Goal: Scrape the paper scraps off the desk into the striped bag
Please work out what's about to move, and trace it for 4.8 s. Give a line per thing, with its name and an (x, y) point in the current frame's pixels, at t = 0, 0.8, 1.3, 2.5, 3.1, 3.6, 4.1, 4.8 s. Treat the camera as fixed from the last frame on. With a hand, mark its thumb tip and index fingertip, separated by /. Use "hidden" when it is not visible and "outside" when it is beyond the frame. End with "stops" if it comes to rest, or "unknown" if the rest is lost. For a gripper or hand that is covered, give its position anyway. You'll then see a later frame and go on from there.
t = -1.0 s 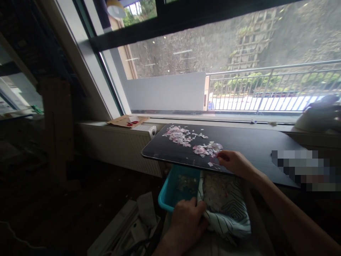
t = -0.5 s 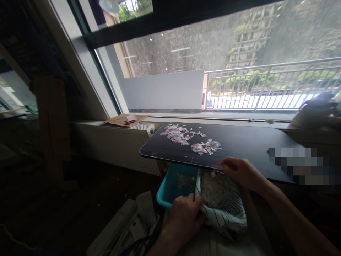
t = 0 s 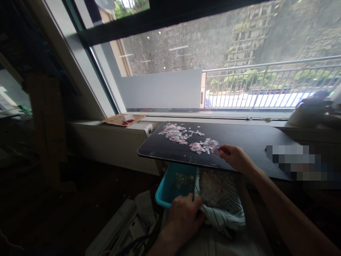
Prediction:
translucent red plastic scraper: (216, 151) (203, 154) (203, 152) (199, 152) (208, 158) (192, 162) (205, 155) (194, 157)
right hand: (220, 152)/(218, 152) (206, 153)/(204, 154) (205, 152)/(204, 151) (202, 151)/(201, 151) (208, 158)/(206, 156) (196, 163)/(193, 161) (208, 156)/(206, 155) (198, 158)/(195, 157)

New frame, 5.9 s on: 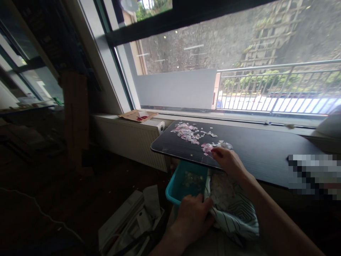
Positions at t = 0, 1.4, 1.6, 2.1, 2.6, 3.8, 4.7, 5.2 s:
translucent red plastic scraper: (210, 152) (226, 152) (225, 151) (225, 159) (224, 161) (231, 158) (227, 160) (229, 166)
right hand: (212, 155)/(209, 155) (230, 154)/(227, 157) (230, 153)/(229, 157) (230, 158)/(227, 160) (229, 161)/(226, 163) (234, 157)/(231, 161) (233, 160)/(230, 162) (234, 165)/(230, 165)

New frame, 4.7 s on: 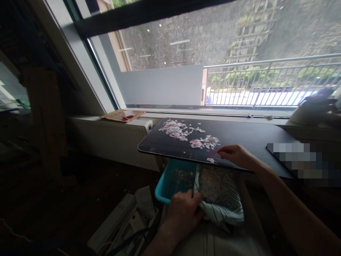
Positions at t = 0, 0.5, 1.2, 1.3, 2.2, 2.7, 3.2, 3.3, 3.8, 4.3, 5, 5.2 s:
translucent red plastic scraper: (215, 154) (216, 159) (191, 159) (204, 149) (217, 137) (219, 139) (221, 142) (222, 141) (224, 141) (221, 142) (220, 143) (216, 149)
right hand: (220, 154)/(218, 155) (221, 158)/(218, 159) (198, 157)/(194, 157) (207, 153)/(204, 152) (221, 138)/(219, 135) (222, 140)/(222, 137) (224, 143)/(221, 140) (225, 143)/(222, 140) (227, 142)/(225, 139) (223, 144)/(220, 141) (224, 144)/(221, 143) (223, 146)/(220, 145)

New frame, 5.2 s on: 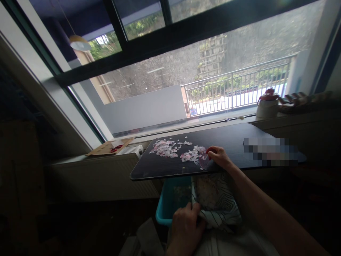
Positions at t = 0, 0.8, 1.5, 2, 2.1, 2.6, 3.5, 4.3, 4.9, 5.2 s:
translucent red plastic scraper: (205, 158) (204, 153) (204, 153) (204, 153) (204, 153) (205, 153) (209, 150) stops
right hand: (209, 153)/(206, 153) (209, 154)/(205, 152) (206, 152)/(204, 151) (208, 152)/(205, 151) (208, 152)/(205, 150) (208, 152)/(205, 151) (212, 149)/(211, 148) stops

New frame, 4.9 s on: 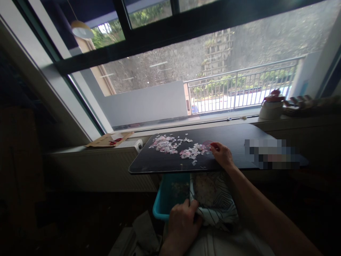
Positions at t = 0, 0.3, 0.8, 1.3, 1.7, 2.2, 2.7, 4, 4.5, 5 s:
translucent red plastic scraper: (208, 146) (210, 147) (206, 149) (197, 155) (197, 157) (196, 158) (211, 150) (195, 153) stops
left hand: (197, 215)/(196, 210) (196, 215)/(197, 210) (197, 215)/(197, 210) (198, 215)/(197, 211) (199, 216)/(198, 212) (199, 216)/(198, 211) (200, 217)/(198, 212) (200, 221)/(197, 209) stops
right hand: (211, 147)/(210, 145) (213, 147)/(211, 146) (209, 150)/(207, 148) (201, 155)/(200, 154) (200, 157)/(199, 156) (199, 158)/(198, 157) (214, 150)/(216, 144) (197, 153)/(195, 155) stops

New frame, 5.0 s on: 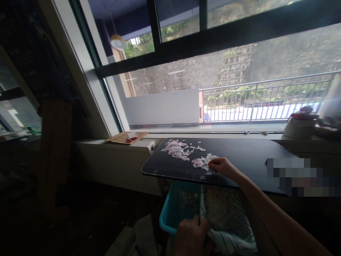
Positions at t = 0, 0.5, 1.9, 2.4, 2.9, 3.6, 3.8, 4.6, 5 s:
translucent red plastic scraper: (207, 166) (219, 164) (201, 176) (201, 175) (195, 175) (218, 163) stops
left hand: (208, 243)/(206, 230) (209, 242)/(206, 231) (210, 241)/(208, 231) (209, 241)/(207, 230) (209, 242)/(208, 231) (207, 236)/(207, 230) stops
right hand: (208, 165)/(207, 167) (220, 164)/(220, 162) (208, 176)/(206, 172) (205, 174)/(201, 170) (202, 178)/(197, 170) (220, 163)/(219, 160) stops

